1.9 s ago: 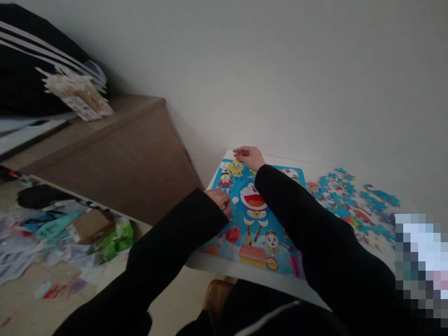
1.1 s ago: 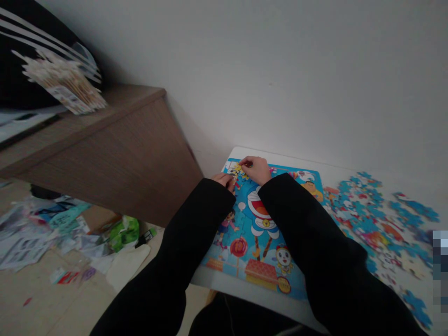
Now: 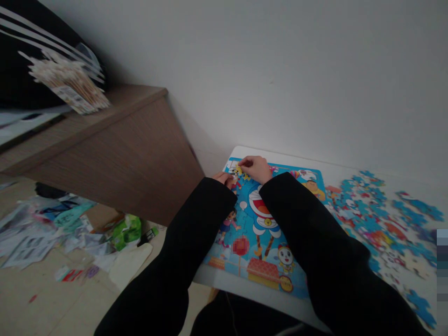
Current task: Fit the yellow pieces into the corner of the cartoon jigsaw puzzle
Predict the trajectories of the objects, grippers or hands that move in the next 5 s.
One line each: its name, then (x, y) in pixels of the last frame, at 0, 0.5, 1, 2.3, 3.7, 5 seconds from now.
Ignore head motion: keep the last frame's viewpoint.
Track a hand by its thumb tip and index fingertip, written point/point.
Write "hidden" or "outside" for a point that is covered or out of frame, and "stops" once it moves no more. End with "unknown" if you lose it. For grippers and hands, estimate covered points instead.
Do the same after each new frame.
left hand: (228, 180)/(233, 179) (241, 184)/(235, 177) stops
right hand: (242, 168)/(239, 167) (241, 167)/(239, 165) (243, 169)/(240, 167) (245, 174)/(244, 172) (254, 163)/(253, 163) (246, 168)/(243, 161)

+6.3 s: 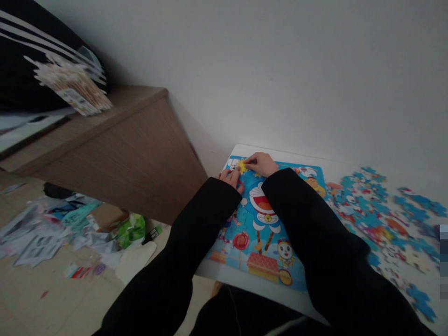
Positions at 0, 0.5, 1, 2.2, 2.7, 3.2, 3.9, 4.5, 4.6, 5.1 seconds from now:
left hand: (242, 184)/(242, 172) (241, 185)/(242, 172) (237, 182)/(239, 175) (237, 180)/(239, 175) (232, 182)/(236, 181) (235, 183)/(237, 182) (239, 183)/(242, 173) stops
right hand: (246, 166)/(244, 163) (252, 159)/(248, 158) (250, 161)/(247, 161) (246, 164)/(245, 162) (245, 167)/(243, 162) (243, 167)/(241, 162) (247, 164)/(243, 162) (247, 165)/(243, 162) (249, 163)/(245, 161) (259, 180)/(258, 174)

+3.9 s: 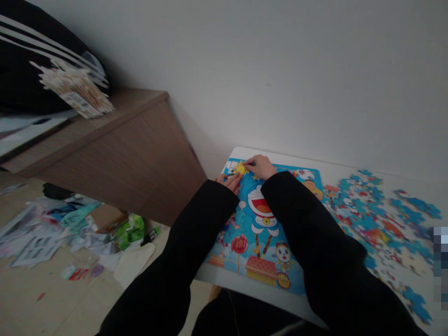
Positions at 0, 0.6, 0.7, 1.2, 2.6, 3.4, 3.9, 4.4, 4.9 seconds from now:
yellow and blue jigsaw piece: (255, 177) (255, 177) (255, 177) (255, 177) (246, 171) (246, 168) (240, 171) (239, 170) (246, 167)
right hand: (246, 166)/(242, 164) (246, 167)/(242, 165) (248, 165)/(244, 163) (257, 182)/(257, 176) (248, 177)/(246, 172) (242, 164)/(243, 163) (235, 162)/(236, 161) (236, 164)/(237, 163) (243, 159)/(245, 160)

